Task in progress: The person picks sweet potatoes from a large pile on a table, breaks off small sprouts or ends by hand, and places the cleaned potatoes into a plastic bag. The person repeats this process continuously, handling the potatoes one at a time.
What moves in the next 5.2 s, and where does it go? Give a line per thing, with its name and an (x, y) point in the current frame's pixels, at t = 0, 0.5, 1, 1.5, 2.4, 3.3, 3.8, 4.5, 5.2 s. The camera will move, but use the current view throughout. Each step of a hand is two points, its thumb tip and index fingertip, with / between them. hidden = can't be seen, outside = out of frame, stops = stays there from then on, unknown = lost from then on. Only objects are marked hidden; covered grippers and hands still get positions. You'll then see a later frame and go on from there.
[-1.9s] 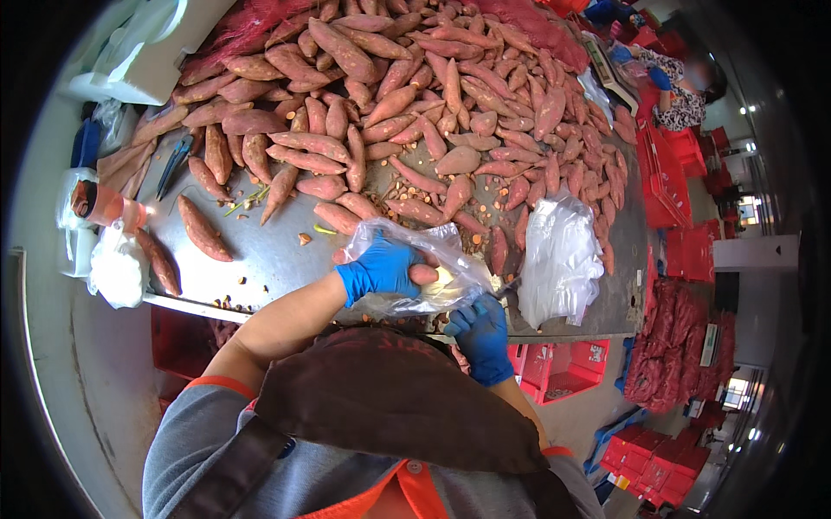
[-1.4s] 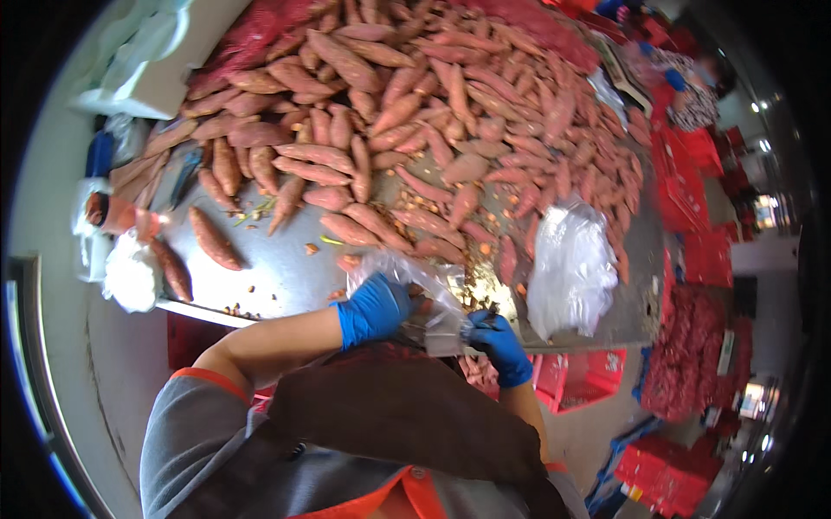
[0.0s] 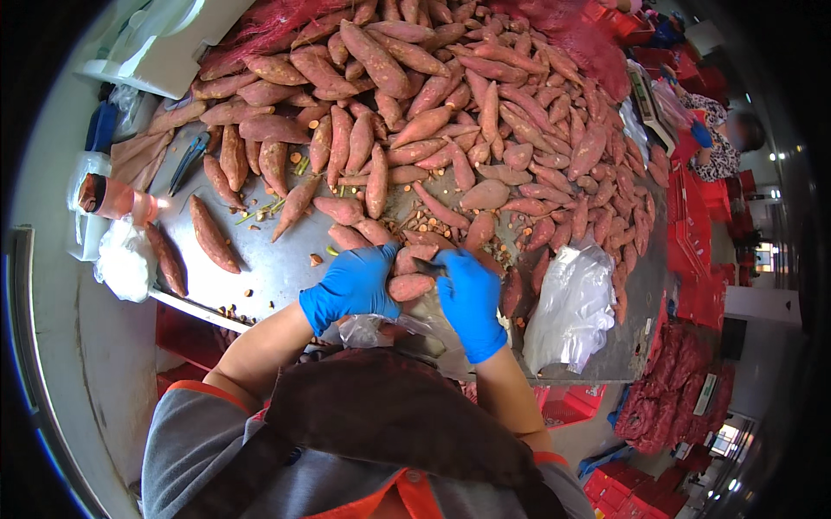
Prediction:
small knife: (426, 266) (451, 265) (472, 265) (490, 265) (515, 324) (547, 346) (526, 284) (430, 239) (440, 248)
clear plastic bag: (383, 332) (383, 332) (383, 332) (383, 332) (427, 332) (407, 329) (392, 315) (384, 337) (384, 337)
pink sweet potato: (410, 287) (452, 312) (440, 274) (407, 262) (433, 359) hidden hidden hidden hidden
pink sweet potato: (414, 258) (428, 304) (456, 247) (425, 238) (464, 357) hidden hidden hidden hidden
long pink sweet potato: (375, 232) (375, 232) (375, 232) (375, 232) (375, 232) (375, 232) (402, 246) (401, 249) (408, 249)
left hand: (398, 307)/(393, 259) (426, 295)/(468, 270) (427, 321)/(437, 243) (404, 310)/(415, 237) (436, 373)/(471, 343) (327, 363)/(321, 352) (377, 248)/(387, 233) (391, 270)/(402, 234) (373, 228)/(398, 227)
right hand: (453, 270)/(448, 255) (479, 254)/(435, 233) (450, 289)/(459, 258) (500, 270)/(498, 272) (485, 327)/(481, 313) (508, 348)/(501, 338) (492, 292)/(474, 290) (440, 250)/(440, 237) (438, 255)/(439, 238)

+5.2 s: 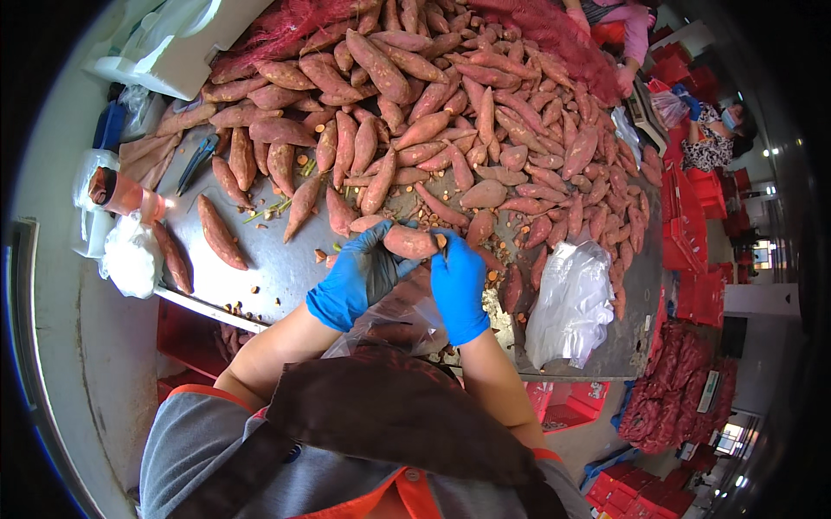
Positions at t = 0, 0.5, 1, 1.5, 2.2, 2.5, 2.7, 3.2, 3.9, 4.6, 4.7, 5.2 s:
small knife: (440, 243) (488, 282) (536, 322) (692, 263) (635, 280) (622, 284) (575, 302) hidden hidden hidden hidden (492, 284)
clear plastic bag: (393, 324) (393, 324) (443, 316) (596, 305) (659, 207) (670, 213) stops
clear plastic bag: hidden hidden hidden hidden hidden hidden hidden hidden (477, 278) (410, 264) (422, 280) (403, 282)
stack of plastic bags: (570, 304) (570, 304) (570, 304) (570, 304) (570, 304) (570, 304) (570, 304) (575, 304) (537, 285) (561, 294) stops
long pink sweet potato: (410, 241) (372, 257) (450, 283) hidden hidden hidden hidden hidden hidden hidden hidden hidden
plump pink sweet potato: (344, 290) (344, 290) (344, 290) (344, 290) (349, 317) (358, 305) (371, 299) (404, 200) stops
left hand: (377, 222)/(401, 222) (365, 265)/(391, 226) (435, 310)/(447, 289) (372, 300)/(398, 267) (373, 300)/(374, 293) (367, 306)/(368, 292) (370, 304)/(397, 275) (409, 254)/(421, 217) (446, 322)/(452, 269) (345, 237)/(364, 221) (354, 248)/(369, 236) (334, 252)/(342, 241)
right hand: (439, 249)/(439, 234) (459, 312)/(481, 292) (506, 330)/(503, 319) (667, 262)/(647, 245) (628, 231)/(625, 224) (605, 273)/(604, 261) (554, 298)/(547, 287) (545, 311)/(557, 309) (459, 276)/(449, 275) (536, 286)/(533, 282) (510, 283)/(499, 283) (463, 288)/(461, 287)

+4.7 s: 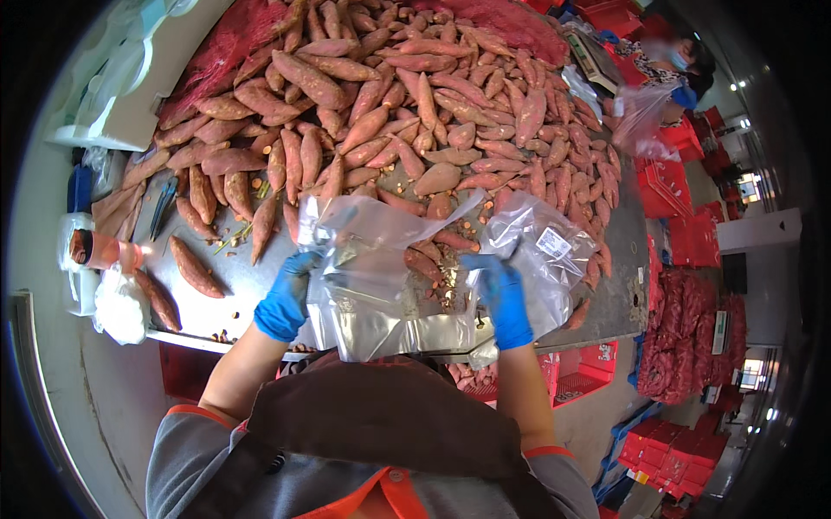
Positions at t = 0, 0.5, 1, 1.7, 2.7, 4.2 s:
small knife: hidden (457, 265) (496, 254) hidden (436, 230) (438, 199)
clear plastic bag: (383, 275) (362, 281) (380, 297) (353, 296) stops
plump brownish sweet potato: (436, 179) (436, 179) (436, 179) (434, 182) (334, 198) (362, 311)
left hand: (314, 258)/(327, 243) (295, 265)/(302, 253) (317, 321)/(309, 312) (355, 288)/(374, 261) (333, 189)/(360, 188) (342, 283)/(354, 274)
right hand: (477, 260)/(466, 263) (428, 275)/(426, 274) (469, 268)/(473, 260) (434, 194)/(442, 169) (406, 235)/(409, 218) (444, 217)/(442, 193)

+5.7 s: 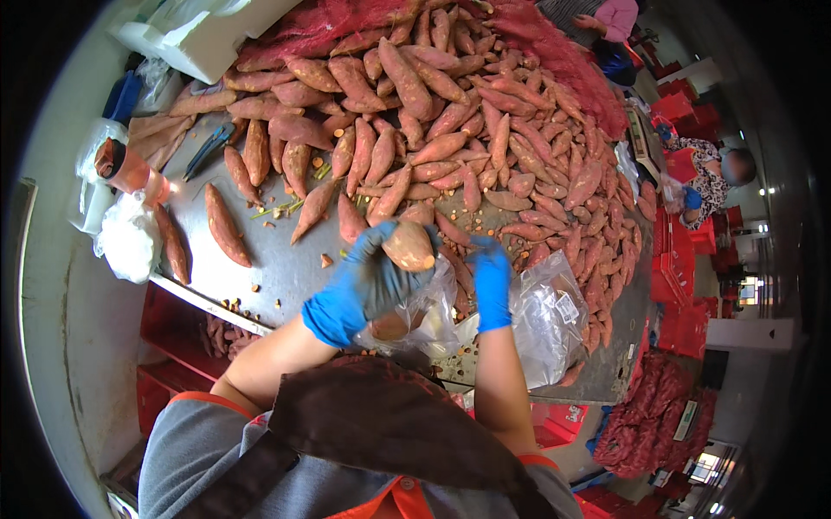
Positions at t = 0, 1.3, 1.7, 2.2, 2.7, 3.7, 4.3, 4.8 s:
small knife: hidden (543, 308) (478, 296) hidden hidden (536, 342) (523, 291) (478, 277)
clear plastic bag: (413, 315) (404, 334) (424, 326) (424, 326) (424, 326) (429, 331) (431, 329) (414, 340)
tapered pink sweet potato: (385, 259) (385, 259) (385, 259) (385, 259) (385, 259) (385, 259) (382, 261) (422, 262)
plump pink sweet potato: (417, 214) (413, 219) (428, 250) (431, 295) (425, 277) (445, 339) (433, 315) hidden
left hand: (377, 222)/(410, 219) (408, 224)/(412, 201) (429, 277)/(439, 234) (431, 323)/(450, 270) (433, 307)/(431, 255) (447, 357)/(459, 327) (371, 268)/(371, 252) (410, 278)/(419, 248)
right hand: (470, 252)/(471, 239) (520, 320)/(505, 310) (462, 294)/(458, 287) (462, 285)/(460, 280) (443, 289)/(445, 264) (490, 350)/(486, 347) (504, 292)/(492, 290) (452, 272)/(449, 269)

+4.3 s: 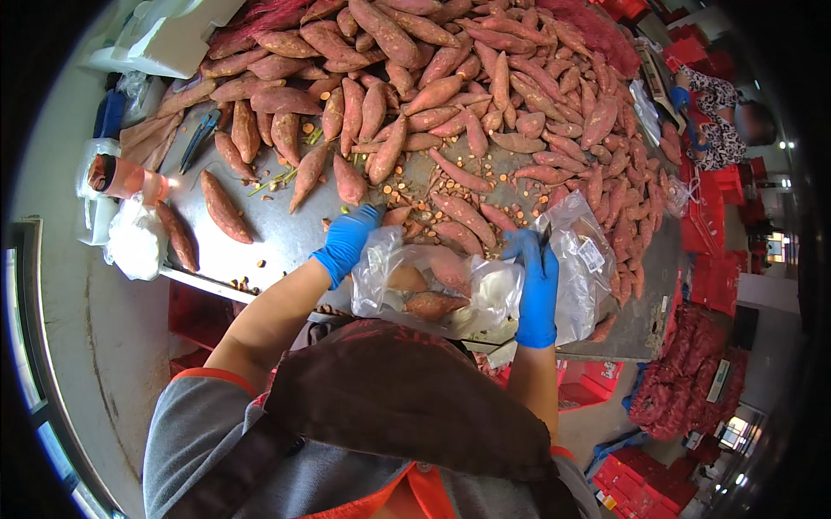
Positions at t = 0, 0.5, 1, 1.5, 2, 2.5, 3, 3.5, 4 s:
small knife: (544, 240) (492, 226) (441, 214) (425, 221) (503, 262) (571, 302) (651, 217) (741, 205) hidden
clear plastic bag: (428, 285) (408, 298) (408, 298) (408, 298) (408, 298) (446, 285) (549, 258) (679, 151) (659, 189)
tapered pink sweet potato: (391, 218) (417, 212) (406, 212) (408, 214) (387, 193) (441, 258) hidden hidden hidden
left hand: (382, 227)/(381, 211) (409, 231)/(420, 199) (388, 199)/(413, 199) (389, 201)/(417, 203) (376, 194)/(397, 184) (418, 281)/(415, 255) (355, 256)/(368, 228) (381, 256)/(394, 243) (383, 268)/(392, 259)
right hand: (523, 242)/(509, 240) (467, 224)/(464, 221) (444, 220)/(447, 201) (439, 231)/(445, 205) (461, 283)/(492, 236) (536, 299)/(531, 287) (635, 239)/(610, 222) (725, 184)/(720, 172) (641, 247)/(638, 238)

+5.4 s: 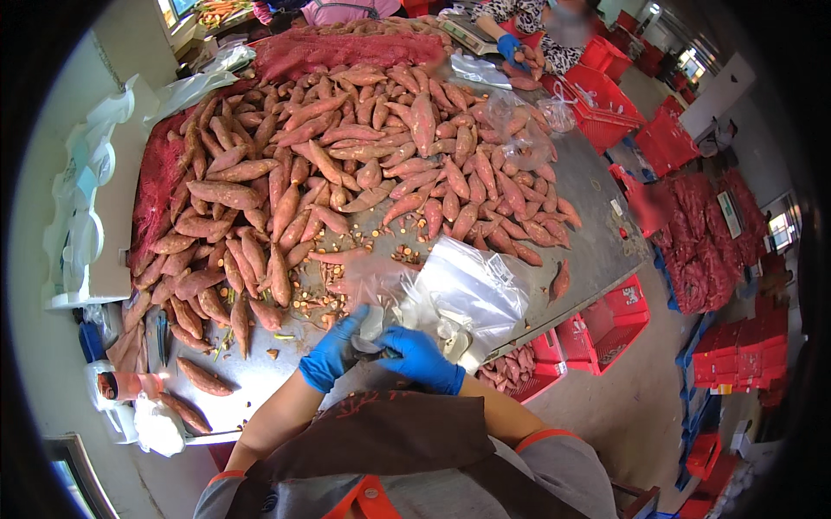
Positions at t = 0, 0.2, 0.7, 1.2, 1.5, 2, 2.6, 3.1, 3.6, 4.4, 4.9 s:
small knife: (383, 353) (432, 306) (430, 283) (396, 302) (441, 278) (364, 362) hidden hidden hidden hidden hidden
clear plastic bag: (379, 301) (388, 320) (355, 308) (337, 342) (355, 340) (319, 383) (316, 355) stops
smooth orange-pink sweet potato: (284, 214) (284, 214) (284, 214) (284, 214) (284, 214) (284, 214) (292, 202) (309, 223) (308, 208) stops
slender orange sweet potato: (323, 166) (323, 166) (323, 166) (323, 166) (323, 166) (323, 166) (323, 166) (308, 172) (311, 188) stops
curved reddish sweet potato: hidden hidden hidden hidden hidden (339, 136) (339, 136) (339, 136) (339, 136) (364, 203) hidden
narrow brown sweet potato: hidden hidden (367, 199) (367, 199) (367, 199) (367, 199) (367, 199) (359, 185) (352, 171) (390, 216) hidden
left hand: (366, 312)/(382, 318) (373, 324)/(379, 322) (306, 326)/(312, 316) (340, 349)/(337, 341) (325, 371)/(317, 371) (316, 360)/(318, 346) (286, 225)/(277, 204) (314, 248)/(302, 227) (338, 235)/(337, 218) (339, 293)/(336, 271) (339, 291)/(336, 268)
right hand: (384, 353)/(381, 341) (422, 311)/(422, 307) (420, 282)/(398, 285) (374, 333)/(376, 330) (408, 300)/(413, 303) (360, 367)/(359, 361) (369, 286)/(362, 289) (337, 176)/(340, 183) (368, 148)/(362, 148) (364, 168)/(368, 176) (330, 169)/(338, 160)

